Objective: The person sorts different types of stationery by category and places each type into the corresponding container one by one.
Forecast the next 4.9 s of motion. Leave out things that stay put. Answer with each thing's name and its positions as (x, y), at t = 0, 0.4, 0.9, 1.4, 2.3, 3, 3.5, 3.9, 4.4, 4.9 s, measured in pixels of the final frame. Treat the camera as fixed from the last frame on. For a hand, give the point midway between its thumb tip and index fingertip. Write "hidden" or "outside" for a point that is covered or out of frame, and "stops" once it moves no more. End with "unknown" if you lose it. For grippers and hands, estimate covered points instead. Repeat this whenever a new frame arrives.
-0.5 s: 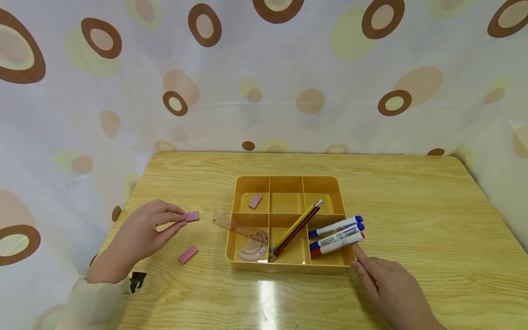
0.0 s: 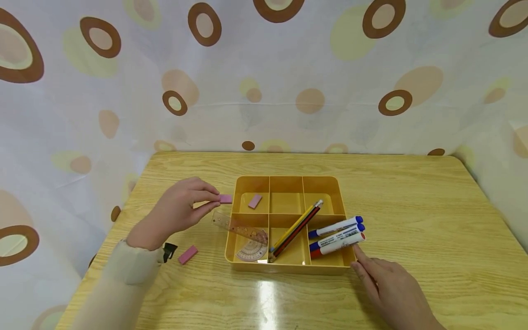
purplish pink eraser: (224, 199) (240, 196) (245, 203) (250, 210) stops
pink eraser: (188, 255) (188, 255) (188, 255) (188, 255) (188, 255) (188, 255) (188, 254) (187, 246) (186, 216) (209, 193)
left hand: (227, 203) (242, 200) (251, 200) (237, 198) (193, 246) (197, 259) (196, 257) (194, 248) (190, 220) (211, 198)

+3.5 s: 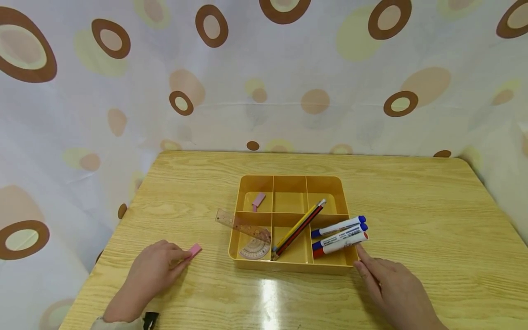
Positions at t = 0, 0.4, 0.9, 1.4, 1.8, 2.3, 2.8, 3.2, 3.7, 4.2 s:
pink eraser: (193, 251) (192, 243) (191, 214) (214, 191) (237, 189) (240, 197) (248, 209) stops
left hand: (201, 255) (199, 246) (195, 218) (217, 197) (238, 192) (246, 193) (233, 194) (217, 212) (226, 230) unknown

